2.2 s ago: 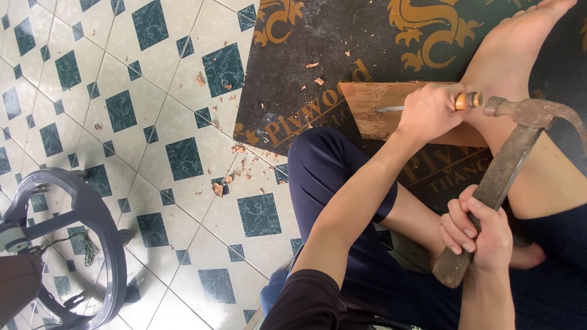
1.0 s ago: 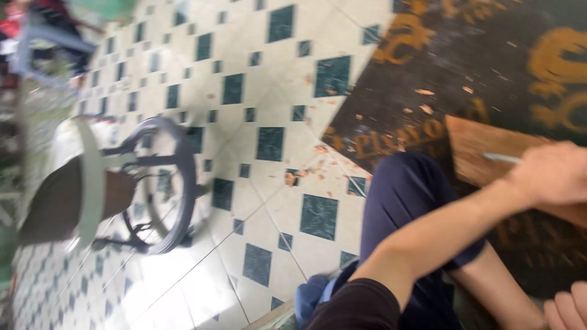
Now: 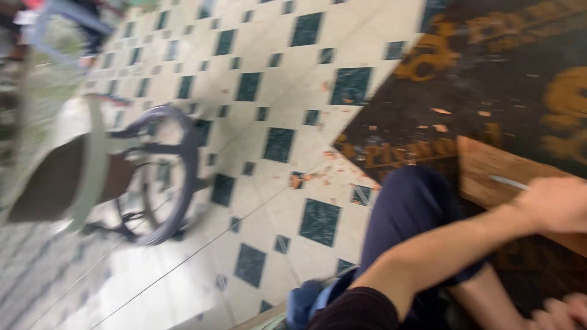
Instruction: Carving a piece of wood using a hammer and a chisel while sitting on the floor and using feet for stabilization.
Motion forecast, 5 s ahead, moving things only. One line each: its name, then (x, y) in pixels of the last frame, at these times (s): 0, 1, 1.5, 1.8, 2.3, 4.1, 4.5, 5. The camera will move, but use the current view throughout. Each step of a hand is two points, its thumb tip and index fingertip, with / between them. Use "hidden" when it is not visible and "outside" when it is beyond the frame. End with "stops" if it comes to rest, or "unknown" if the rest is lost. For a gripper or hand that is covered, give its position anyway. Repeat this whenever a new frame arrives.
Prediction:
claw hammer with wooden handle: hidden outside outside outside outside (566, 313) (578, 301) (577, 297)
chisel with orange wooden handle: (546, 192) (550, 197) (552, 198) (548, 198) (545, 198) (531, 184) stops
left hand: (576, 216)/(574, 206) (586, 216)/(577, 218) outside/(581, 215) (584, 217)/(579, 215) (583, 215)/(574, 215) (575, 208)/(565, 201) (569, 203)/(569, 202) (567, 205)/(566, 204)
right hand: (566, 299)/(565, 304) outside outside (576, 306)/(572, 307) outside (562, 293)/(560, 292) (568, 291)/(563, 294) (560, 289)/(556, 290)

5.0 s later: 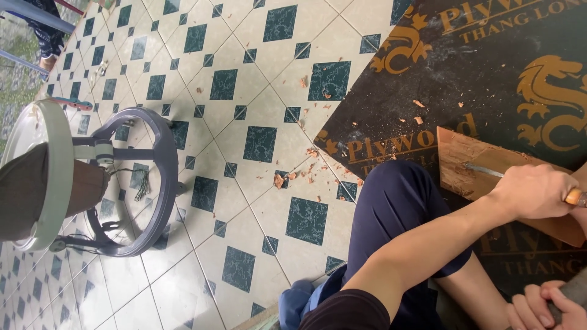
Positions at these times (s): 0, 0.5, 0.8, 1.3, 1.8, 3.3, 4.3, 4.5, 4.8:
claw hammer with wooden handle: (574, 293) (569, 284) (583, 296) (579, 318) outside outside outside outside outside
chisel with orange wooden handle: (529, 183) (535, 182) (532, 184) (540, 184) (540, 183) (547, 191) (545, 191) stops
left hand: (565, 203)/(563, 202) (573, 202)/(569, 203) (569, 203)/(562, 204) (577, 204)/(570, 206) (578, 204)/(569, 205) outside/(578, 209) (579, 209)/(574, 210) (580, 210)/(573, 211) outside/(573, 214)
right hand: (557, 285)/(554, 287) (539, 283)/(541, 282) (553, 287)/(553, 289) (579, 296)/(573, 300) (568, 292)/(565, 291) (586, 305)/(577, 302) (571, 301)/(570, 300) (572, 300)/(572, 300) (574, 303)/(577, 303)

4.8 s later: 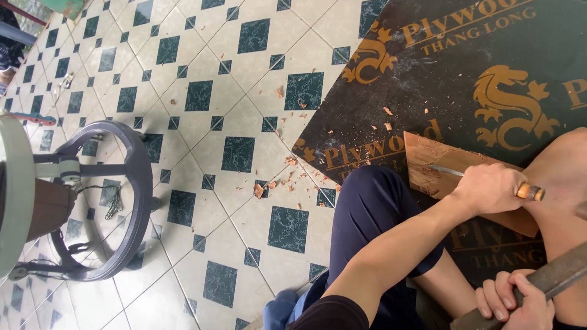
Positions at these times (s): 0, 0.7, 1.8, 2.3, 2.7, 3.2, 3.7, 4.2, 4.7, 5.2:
claw hammer with wooden handle: (559, 273) (559, 267) (554, 265) (564, 272) (560, 270) (552, 267) (546, 266) stops
right hand: (518, 274)/(520, 274) (521, 283)/(517, 281) (515, 280)/(511, 278) (523, 282)/(519, 280) (521, 282)/(517, 281) (518, 280)/(514, 278) (509, 278)/(505, 275) (514, 275)/(510, 274) (510, 274)/(510, 272) (506, 276)/(505, 275)

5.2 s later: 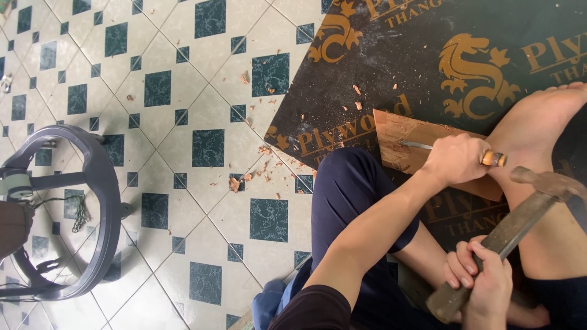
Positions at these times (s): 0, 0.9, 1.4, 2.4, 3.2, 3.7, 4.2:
claw hammer with wooden handle: (511, 229) (516, 232) (518, 233) outside outside outside outside
chisel with orange wooden handle: (454, 151) (451, 155) (450, 155) (441, 149) (453, 152) (477, 145) (461, 141)
left hand: (481, 165)/(479, 165) (483, 168)/(475, 170) (480, 166)/(474, 169) (491, 141)/(457, 149) (492, 153)/(481, 147) (508, 156)/(512, 141) (506, 148)/(493, 139)
right hand: (477, 246)/(476, 245) (482, 249)/(478, 246) (485, 247)/(481, 244) outside/(547, 91) (514, 119)/(528, 123) outside outside

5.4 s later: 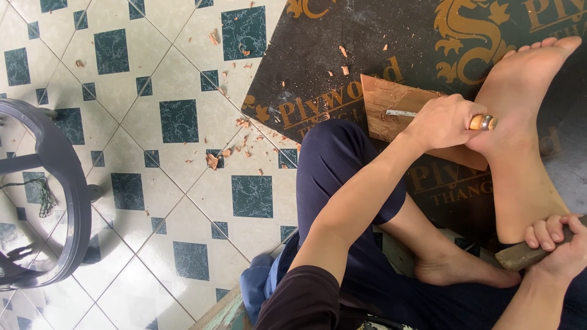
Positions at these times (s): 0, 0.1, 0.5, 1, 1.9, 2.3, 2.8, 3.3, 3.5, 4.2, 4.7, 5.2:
claw hammer with wooden handle: (576, 229) (574, 231) (503, 192) (487, 189) (480, 197) (527, 206) (527, 208) (526, 204) (527, 198) (509, 177) (546, 244) (511, 180)
chisel with orange wooden handle: (440, 117) (441, 117) (441, 119) (434, 116) (425, 120) (439, 121) (440, 120) (443, 117) (444, 113) (437, 109) (435, 109) (429, 113)
left hand: (473, 130)/(471, 129) (475, 128)/(472, 128) (474, 131)/(469, 129) (465, 131)/(462, 129) (450, 131)/(449, 131) (467, 134)/(462, 132) (469, 133)/(462, 132) (471, 132)/(466, 131) (479, 122)/(473, 120) (477, 116)/(467, 115) (473, 113)/(460, 116) (464, 117)/(452, 120)
right hand: (577, 218)/(569, 223) (574, 218)/(560, 224) (484, 209)/(473, 218) (460, 208)/(463, 208) (446, 212)/(444, 218) (489, 219)/(484, 224) (492, 219)/(485, 223) (487, 219)/(481, 222) (496, 215)/(492, 221) (496, 199)/(495, 207) (531, 205)/(531, 218) (486, 201)/(486, 206)

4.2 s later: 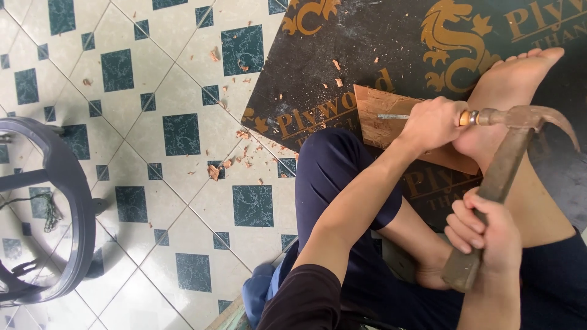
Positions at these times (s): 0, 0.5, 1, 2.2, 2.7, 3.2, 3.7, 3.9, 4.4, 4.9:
claw hammer with wooden handle: (497, 179) (538, 243) (500, 182) (514, 193) (494, 186) (506, 179) (492, 180) (480, 175) (506, 177) (491, 181)
chisel with orange wooden handle: (428, 117) (426, 117) (420, 122) (425, 120) (425, 118) (418, 116) (415, 119) (412, 116) (416, 113) (416, 122)
left hand: (466, 123)/(456, 122) (462, 120)/(450, 123) (454, 125)/(443, 127) (457, 128)/(453, 126) (458, 125)/(449, 125) (453, 121)/(442, 125) (448, 120)/(439, 124) (446, 120)/(439, 123) (450, 116)/(438, 120) (447, 120)/(439, 124)
right hand: (487, 200)/(485, 208) (521, 206)/(522, 218) (478, 203)/(478, 208) (489, 216)/(485, 216) (473, 207)/(471, 208) (474, 198)/(473, 202) (468, 197)/(467, 200) (466, 197)/(466, 199) (471, 195)/(471, 198) (463, 198)/(462, 202)

